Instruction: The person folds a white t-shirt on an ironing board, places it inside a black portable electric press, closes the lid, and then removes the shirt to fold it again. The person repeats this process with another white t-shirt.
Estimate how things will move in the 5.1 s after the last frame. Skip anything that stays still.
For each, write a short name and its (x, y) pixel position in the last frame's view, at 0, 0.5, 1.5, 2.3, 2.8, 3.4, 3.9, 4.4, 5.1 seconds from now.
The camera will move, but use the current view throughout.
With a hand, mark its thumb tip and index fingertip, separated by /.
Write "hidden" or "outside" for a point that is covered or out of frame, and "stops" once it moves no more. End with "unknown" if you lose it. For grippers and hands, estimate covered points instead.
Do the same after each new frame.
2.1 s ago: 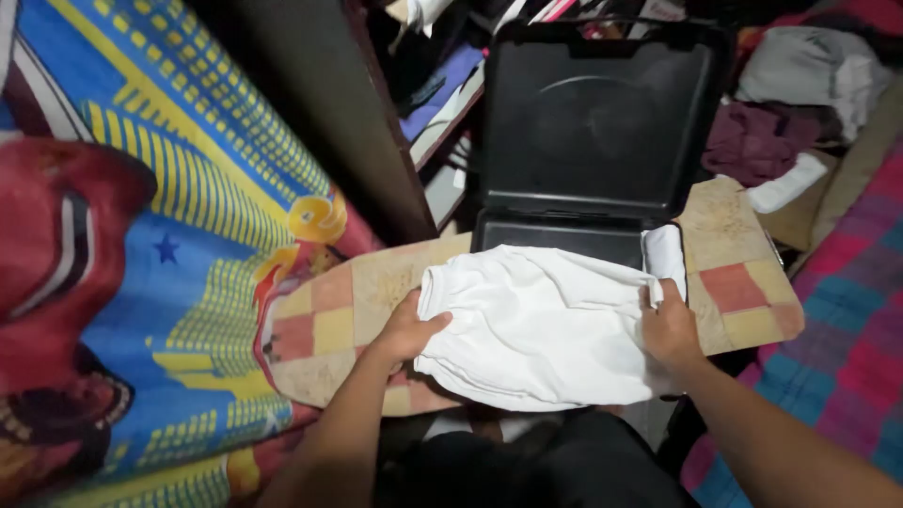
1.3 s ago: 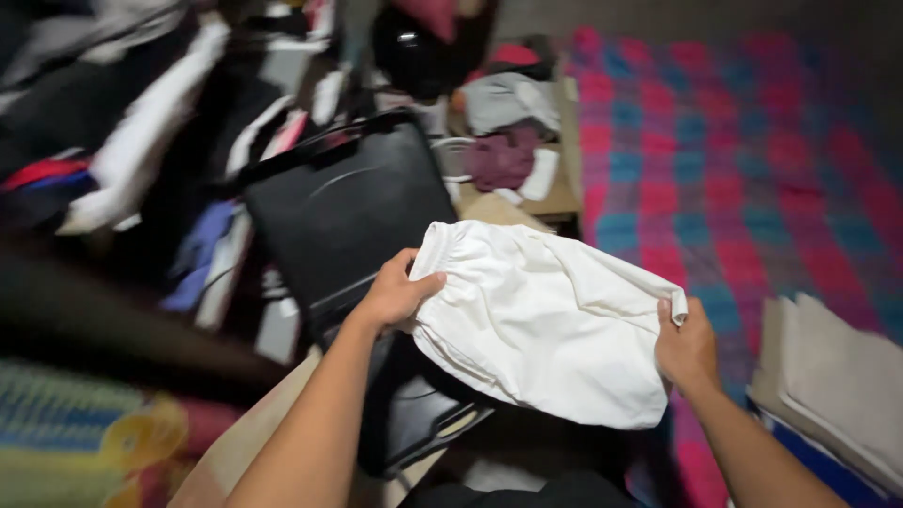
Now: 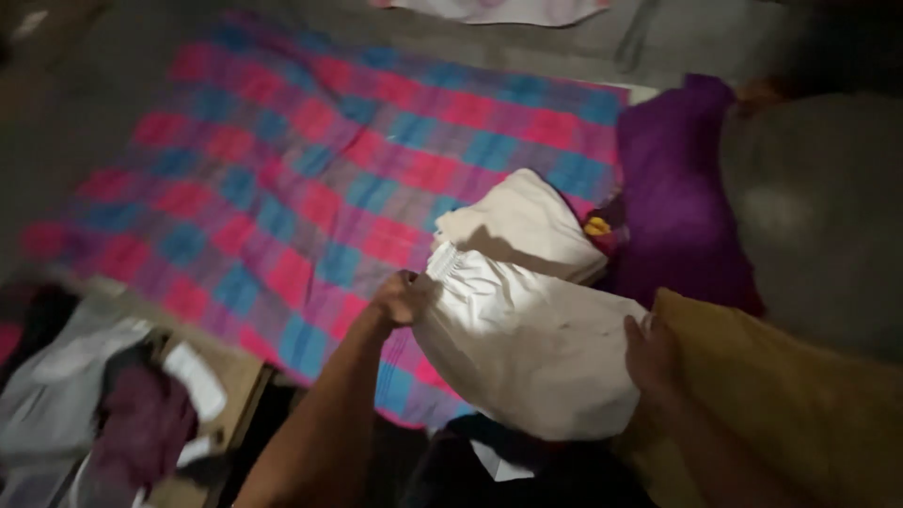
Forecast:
white shorts with elastic waistband: (529, 346) (499, 240) (498, 220) (572, 267) (572, 267) (572, 267) (572, 267) (572, 267) hidden
left hand: (436, 289)/(418, 285) (425, 172)/(424, 160) (448, 250)/(455, 230) (466, 374)/(459, 343) (386, 491)/(368, 461) outside outside outside outside
right hand: (628, 318)/(646, 315) (576, 260)/(597, 271) (525, 257)/(535, 245) (544, 330)/(537, 298) (492, 394)/(469, 363) outside outside outside outside

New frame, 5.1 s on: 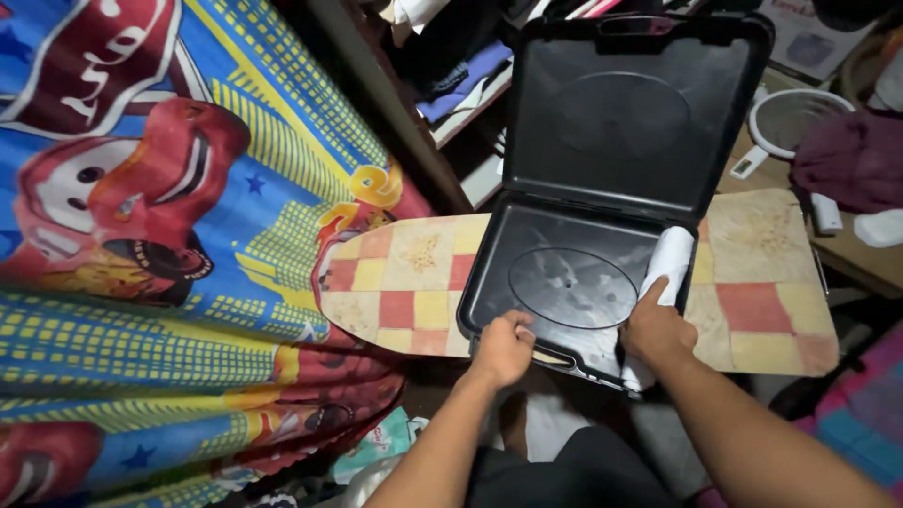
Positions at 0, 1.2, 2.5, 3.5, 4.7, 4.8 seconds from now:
white folded t-shirt: (660, 289) (605, 324) (518, 306) (495, 323) (442, 293) (434, 293)
black hinged plastic case: (602, 209) (608, 211) (633, 214) (715, 249) (705, 229) (705, 229)
left hand: (523, 328)/(527, 318) (580, 276)/(603, 288) (518, 289)/(502, 268) (492, 307)/(476, 286) (449, 287)/(425, 256) (441, 287)/(421, 256)
right hand: (623, 326)/(673, 277) (609, 325)/(611, 275) (736, 313)/(752, 311) (855, 339)/(878, 329) (482, 304)/(493, 279) (456, 308)/(470, 284)

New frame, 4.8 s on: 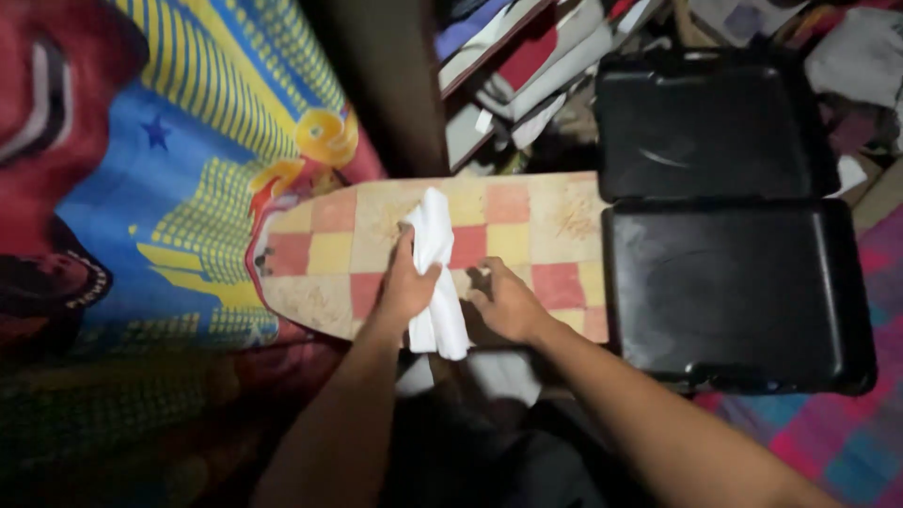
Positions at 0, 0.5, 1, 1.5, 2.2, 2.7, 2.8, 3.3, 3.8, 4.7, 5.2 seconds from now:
white folded t-shirt: (437, 275) (420, 271) (428, 281) (422, 266) (448, 273) (459, 274) (460, 271) (462, 276) (466, 276) (481, 270) (479, 274)
left hand: (434, 265)/(406, 228) (427, 276)/(403, 257) (405, 327)/(388, 296) (412, 326)/(417, 295) (421, 342)/(426, 304) (408, 348)/(412, 315) (412, 352)/(415, 318) (405, 364)/(403, 326) (403, 349)/(403, 320) (400, 327)/(395, 309) (388, 336)/(375, 317)
right hand: (473, 293)/(482, 262) (415, 327)/(444, 280) (463, 319)/(479, 284) (430, 320)/(426, 286) (480, 323)/(478, 273) (522, 325)/(527, 287) (505, 322)/(503, 283) (532, 313)/(538, 281) (535, 314)/(536, 278) (546, 306)/(576, 269) (558, 330)/(592, 315)

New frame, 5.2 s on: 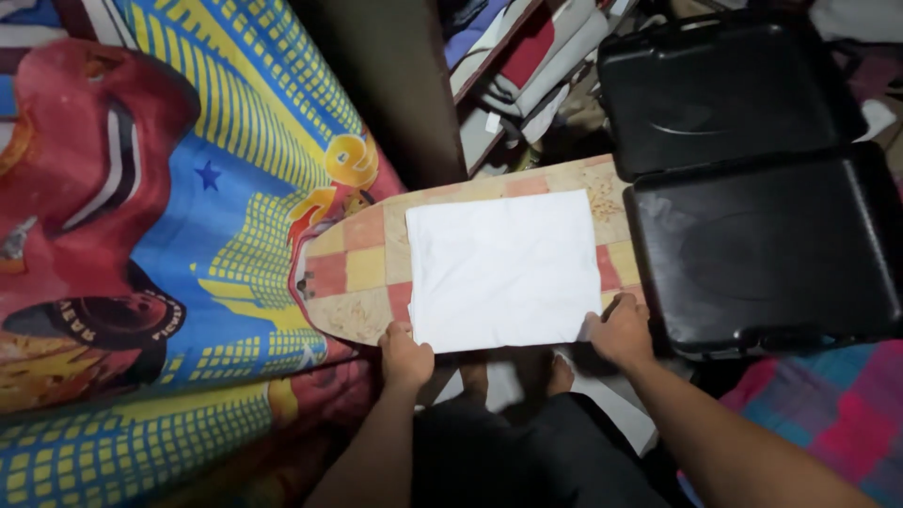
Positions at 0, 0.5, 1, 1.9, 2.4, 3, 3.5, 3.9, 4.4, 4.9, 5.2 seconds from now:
white folded t-shirt: (504, 271) (502, 272) (492, 286) (528, 307) (516, 291) (808, 490) outside outside outside outside outside
left hand: (422, 342)/(406, 325) (473, 270)/(464, 246) (539, 228)/(565, 214) (590, 221)/(605, 213) (569, 207)/(576, 208) (826, 421)/(823, 419) outside outside outside outside outside
right hand: (590, 316)/(621, 298) (584, 324)/(610, 302) (584, 331)/(595, 332) (611, 350)/(617, 347) (628, 363)/(625, 362) outside outside outside outside outside outside

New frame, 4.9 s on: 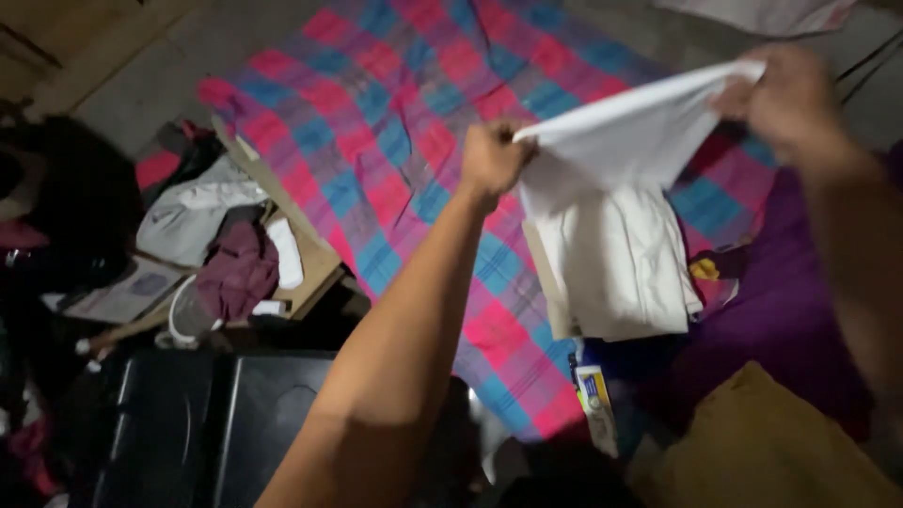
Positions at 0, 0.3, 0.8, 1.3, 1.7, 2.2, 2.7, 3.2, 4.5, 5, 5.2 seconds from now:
white folded t-shirt: (628, 141) (619, 118) (587, 174) (608, 201) stops
black hinged plastic case: (226, 435) (226, 435) (226, 435) (226, 435) (226, 435) (226, 435) (226, 435) (272, 450) (302, 414) (294, 420) (290, 421)
left hand: (532, 139)/(537, 140) (552, 156)/(556, 143) (560, 261)/(555, 250) (517, 292)/(513, 281) (439, 347)/(431, 332) (352, 501)/(341, 485) outside outside outside outside outside
right hand: (720, 91)/(731, 72) (719, 109)/(719, 95) (654, 213)/(645, 203) (588, 240)/(576, 230) (491, 310)/(479, 300) (425, 416)/(414, 406) (419, 479)/(412, 461) (403, 507)/(397, 488) (427, 452)/(405, 440) (430, 436)/(414, 437) (434, 429)/(418, 430)

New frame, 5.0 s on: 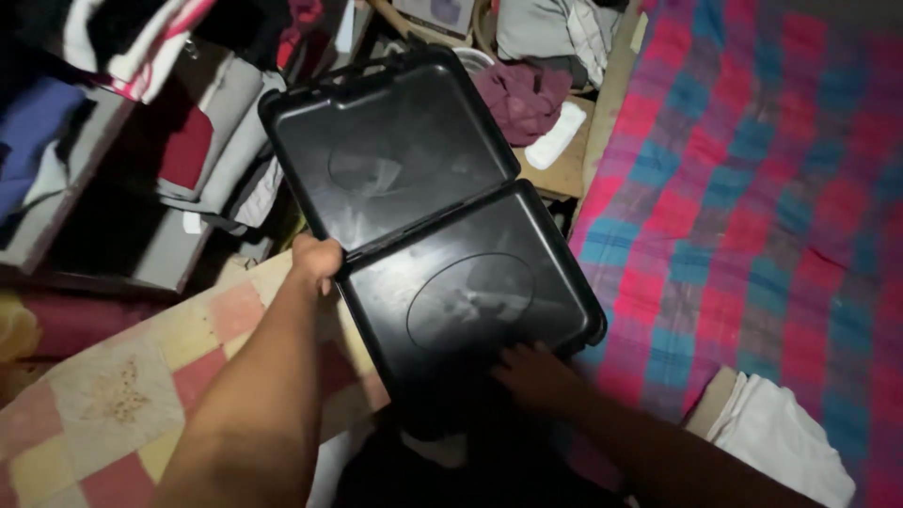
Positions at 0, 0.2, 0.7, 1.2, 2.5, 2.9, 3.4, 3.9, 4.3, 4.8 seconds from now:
black hinged plastic case: (430, 233) (431, 231) (427, 214) (457, 216) (450, 200) (457, 207) (445, 189) stops
left hand: (331, 244)/(333, 248) (329, 240)/(322, 231) (335, 202)/(301, 165) (343, 235)/(324, 189) (372, 224)/(347, 170) (376, 224)/(357, 185) (344, 191)/(334, 169) (350, 191)/(338, 169) (355, 205)/(342, 181) (344, 191)/(335, 163)
right hand: (512, 390)/(497, 371) (522, 392)/(507, 373) (552, 385)/(520, 362) (517, 268)/(493, 250) (429, 175)/(399, 125) (487, 155)/(446, 85) (484, 71)/(493, 44) (495, 71)/(508, 59) (497, 75)/(512, 63) (506, 85)/(512, 68)

